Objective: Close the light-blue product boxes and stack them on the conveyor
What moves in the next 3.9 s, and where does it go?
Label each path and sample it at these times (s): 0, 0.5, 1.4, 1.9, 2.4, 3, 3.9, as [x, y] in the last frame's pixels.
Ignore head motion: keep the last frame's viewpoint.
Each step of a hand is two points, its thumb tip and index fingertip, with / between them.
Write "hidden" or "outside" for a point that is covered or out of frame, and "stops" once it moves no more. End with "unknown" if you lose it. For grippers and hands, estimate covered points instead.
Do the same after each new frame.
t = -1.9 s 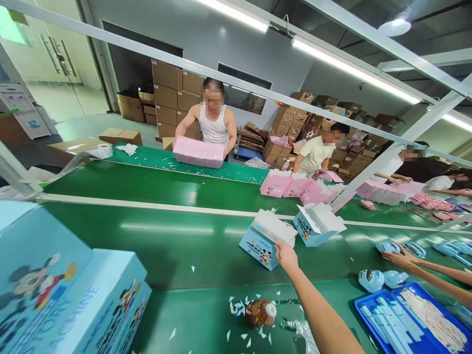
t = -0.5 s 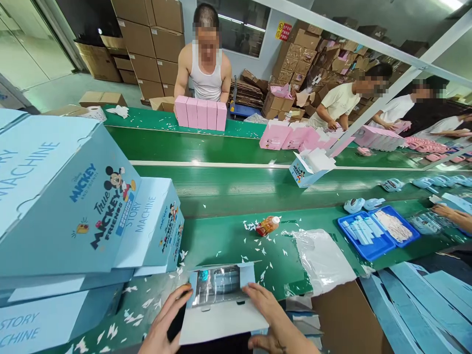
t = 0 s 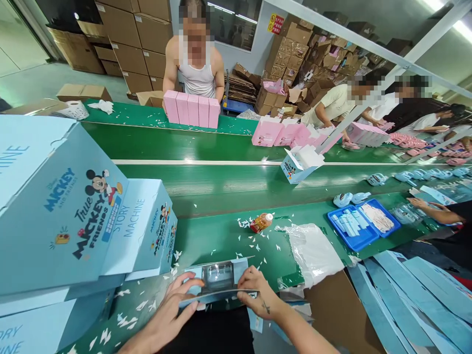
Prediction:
left hand: [197, 302]/[203, 301] [196, 279]/[188, 265] [197, 307]/[209, 285] [193, 311]/[210, 292] [190, 310]/[209, 292] [197, 309]/[210, 288] [208, 315]/[214, 283]
right hand: [238, 295]/[240, 297] [241, 271]/[245, 258] [242, 297]/[229, 291] [246, 307]/[230, 293] [247, 304]/[229, 292] [244, 306]/[230, 291] [240, 315]/[231, 292]

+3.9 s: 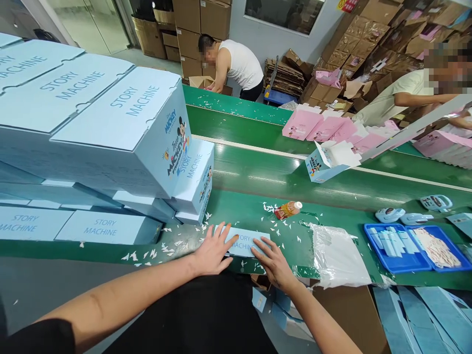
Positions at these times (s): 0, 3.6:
light-blue Mickey product box: [243, 243] [238, 231]
right hand: [256, 270]/[250, 250] [238, 246]/[230, 267]

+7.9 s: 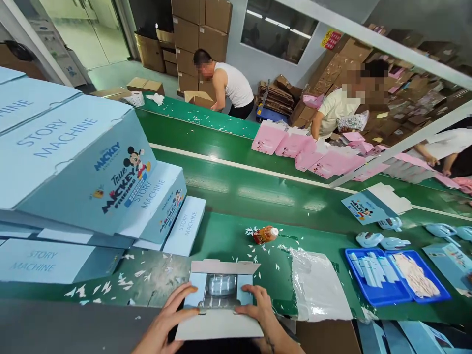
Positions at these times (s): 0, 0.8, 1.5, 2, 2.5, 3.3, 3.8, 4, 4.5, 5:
light-blue Mickey product box: [221, 297] [228, 293] [232, 295] [236, 293] [238, 298] [233, 295] [233, 293] [232, 294] [225, 266] [223, 266]
left hand: [184, 328]/[199, 313] [202, 289]/[193, 274] [214, 321]/[218, 283] [214, 313]/[221, 287] [211, 314]/[222, 288] [206, 314]/[224, 292] [206, 312]/[226, 296] [197, 312]/[226, 297] [214, 299]/[212, 275] [213, 298]/[218, 270]

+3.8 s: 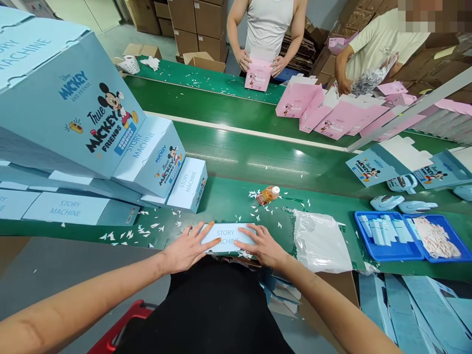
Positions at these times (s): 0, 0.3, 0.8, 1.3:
light-blue Mickey product box: [228, 238] [227, 239] [222, 218] [219, 218]
left hand: [203, 250]/[221, 239] [197, 251]/[221, 240] [212, 242]/[211, 224] [210, 241]/[215, 221]
right hand: [246, 254]/[234, 244] [246, 256]/[233, 244] [246, 219]/[243, 224] [233, 211]/[231, 227]

